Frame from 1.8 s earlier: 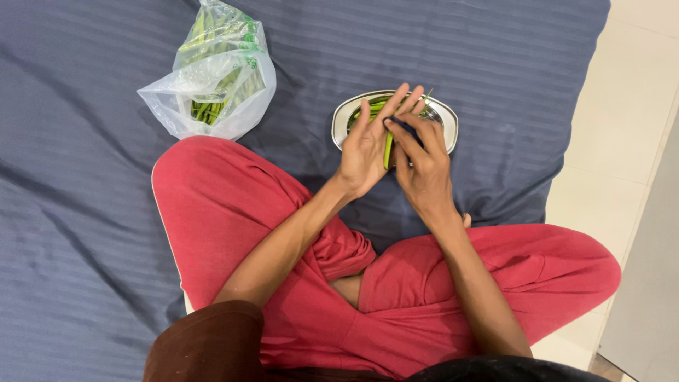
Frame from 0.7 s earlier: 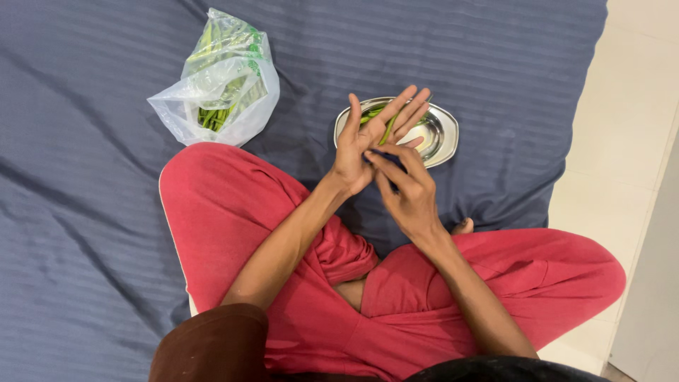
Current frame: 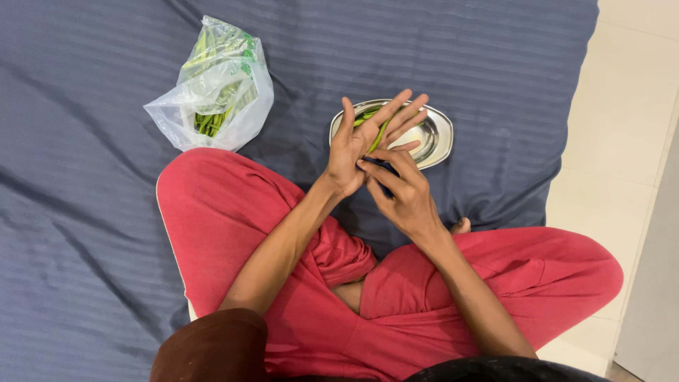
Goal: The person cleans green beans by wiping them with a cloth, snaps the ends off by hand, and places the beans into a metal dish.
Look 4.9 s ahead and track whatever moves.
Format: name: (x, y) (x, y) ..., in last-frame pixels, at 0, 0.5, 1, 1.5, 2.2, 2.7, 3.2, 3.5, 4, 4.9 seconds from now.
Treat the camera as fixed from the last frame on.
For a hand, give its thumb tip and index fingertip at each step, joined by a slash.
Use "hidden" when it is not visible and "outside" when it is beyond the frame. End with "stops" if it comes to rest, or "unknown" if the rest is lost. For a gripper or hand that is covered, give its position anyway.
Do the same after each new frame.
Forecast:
long green bean: (382, 131) (403, 135) (403, 135) (389, 138) (376, 135) (384, 142) (380, 140) (385, 139) (381, 140) (387, 138)
dark blue cloth: (382, 176) (423, 149) (424, 148) (415, 145) (388, 178) (406, 159) (404, 160) (397, 168) (409, 152) (418, 150)
left hand: (343, 98)/(412, 91) (402, 126)/(427, 105) (403, 131)/(421, 112) (390, 114)/(419, 107) (383, 121)/(397, 118) (391, 125)/(423, 110) (393, 126)/(412, 121) (389, 124)/(409, 120) (371, 107)/(421, 115) (356, 103)/(423, 112)
right hand: (370, 176)/(361, 160) (415, 137)/(418, 119) (415, 136)/(417, 120) (404, 139)/(405, 122) (370, 173)/(368, 159) (392, 148)/(394, 134) (390, 151)/(389, 136) (383, 162)/(382, 146) (395, 144)/(393, 128) (406, 138)/(409, 121)

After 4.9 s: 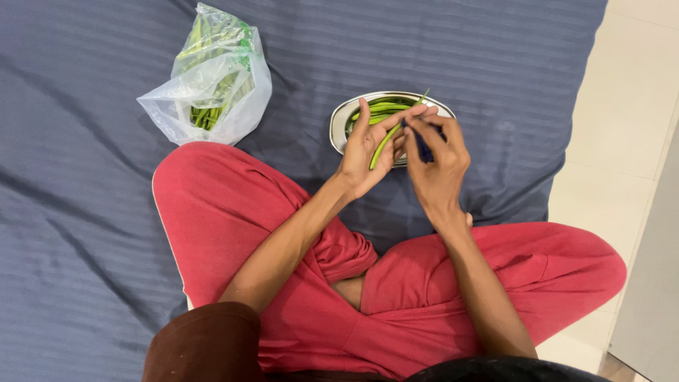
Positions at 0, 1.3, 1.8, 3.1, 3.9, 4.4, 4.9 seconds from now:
long green bean: (390, 134) (380, 118) (379, 124) (383, 138) (384, 140) (367, 101) (377, 121)
dark blue cloth: (422, 145) (390, 166) (395, 162) (410, 154) (408, 159) (460, 143) (441, 144)
left hand: (359, 97)/(428, 107) (361, 101)/(399, 91) (358, 96)/(413, 96) (342, 95)/(421, 94) (352, 100)/(422, 97) (384, 102)/(367, 62) (376, 127)/(407, 82)
right hand: (410, 133)/(413, 116) (373, 161)/(373, 143) (380, 156)/(379, 139) (396, 143)/(398, 127) (393, 149)/(392, 135) (439, 130)/(445, 119) (433, 128)/(435, 118)

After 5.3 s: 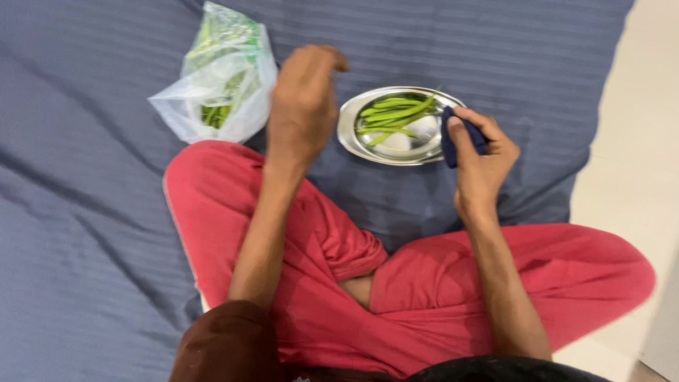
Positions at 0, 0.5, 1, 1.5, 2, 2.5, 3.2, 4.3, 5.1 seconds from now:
slender curved green bean: hidden hidden hidden hidden (212, 75) (357, 101) (400, 126) (395, 129) (406, 124)
dark blue cloth: (460, 138) (403, 154) (397, 171) (399, 173) (397, 174) (422, 149) (417, 137) (419, 144) (424, 146)
left hand: (322, 77)/(338, 64) (216, 112)/(215, 63) (231, 93)/(226, 77) (223, 96)/(214, 83) (209, 79)/(203, 69) (345, 87)/(357, 75) (381, 105)/(419, 101) (393, 118)/(406, 103) (386, 109)/(399, 95)
right hand: (453, 122)/(455, 110) (406, 159)/(392, 135) (392, 166)/(380, 150) (394, 171)/(379, 154) (392, 174)/(380, 157) (408, 140)/(414, 121) (399, 144)/(391, 123) (409, 139)/(413, 119) (411, 140)/(415, 120)

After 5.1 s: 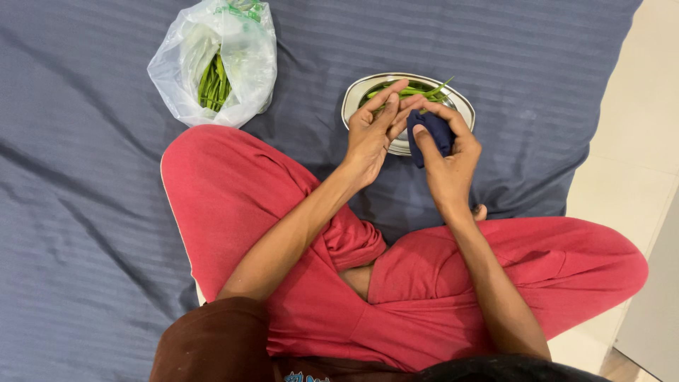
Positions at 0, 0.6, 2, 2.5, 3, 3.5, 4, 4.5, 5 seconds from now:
slender curved green bean: (412, 112) (404, 113) (412, 113) (403, 113) (399, 118) (401, 123) (398, 132) (392, 121) (406, 111)
dark blue cloth: (431, 136) (446, 125) (438, 131) (399, 144) (416, 139) (408, 156) (414, 148) (403, 167) (436, 141)
left hand: (392, 97)/(404, 82) (375, 87)/(427, 90) (365, 84)/(443, 84) (371, 81)/(425, 73) (392, 93)/(422, 72) (396, 95)/(427, 77) (405, 100)/(421, 72) (395, 111)/(404, 92) (404, 109)/(402, 105)
right hand: (417, 129)/(422, 109) (432, 121)/(445, 94) (431, 119)/(438, 97) (384, 152)/(377, 130) (404, 131)/(410, 109) (395, 151)/(394, 128) (403, 139)/(408, 119) (392, 165)/(385, 146) (422, 132)/(423, 115)

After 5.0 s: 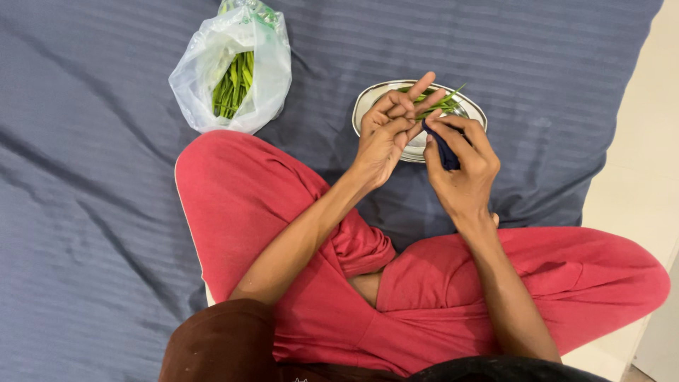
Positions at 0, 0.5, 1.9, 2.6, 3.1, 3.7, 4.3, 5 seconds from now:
slender curved green bean: (415, 118) (409, 140) (405, 140) (400, 144) (392, 147) (392, 142) (386, 167) (412, 122)
dark blue cloth: (443, 147) (430, 147) (423, 153) (420, 156) (421, 156) (406, 170) (402, 158) (443, 136)
left hand: (412, 116)/(411, 111) (391, 92)/(427, 81) (368, 87)/(423, 74) (370, 87)/(424, 77) (366, 86)/(421, 75) (366, 84)/(418, 77) (362, 85)/(412, 76) (409, 99)/(443, 106)
right hand: (430, 138)/(431, 121) (420, 139)/(422, 122) (414, 143)/(414, 124) (410, 147)/(409, 126) (402, 155)/(398, 135) (390, 169)/(382, 149) (390, 169)/(381, 147) (428, 137)/(425, 122)

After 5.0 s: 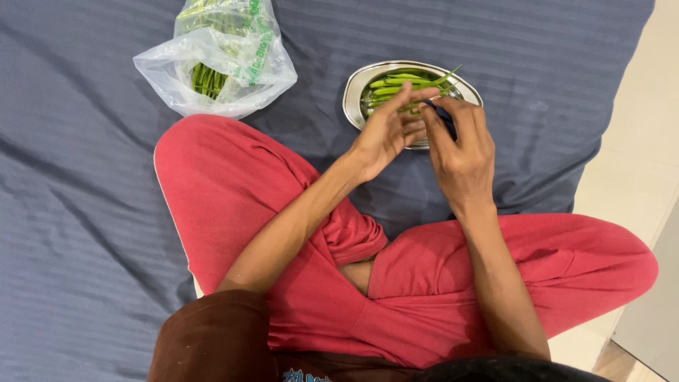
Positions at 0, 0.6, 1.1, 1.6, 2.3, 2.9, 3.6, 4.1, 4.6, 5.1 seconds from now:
dark blue cloth: (442, 121) (435, 127) (412, 135) (415, 136) (402, 158) (427, 130) (428, 130) (425, 138) (407, 150) (434, 129)
left hand: (407, 81)/(441, 90) (389, 76)/(439, 79) (373, 74)/(441, 69) (392, 80)/(442, 83) (368, 70)/(430, 58) (381, 70)/(448, 73) (374, 72)/(448, 76) (359, 66)/(442, 73) (366, 74)/(445, 77) (361, 71)/(448, 77)
right hand: (426, 122)/(424, 107) (425, 123)/(438, 95) (400, 139)/(400, 110) (397, 138)/(398, 110) (391, 158)/(385, 132) (418, 125)/(417, 102) (417, 121)/(420, 98) (404, 138)/(403, 116) (397, 145)/(395, 121) (424, 122)/(427, 96)

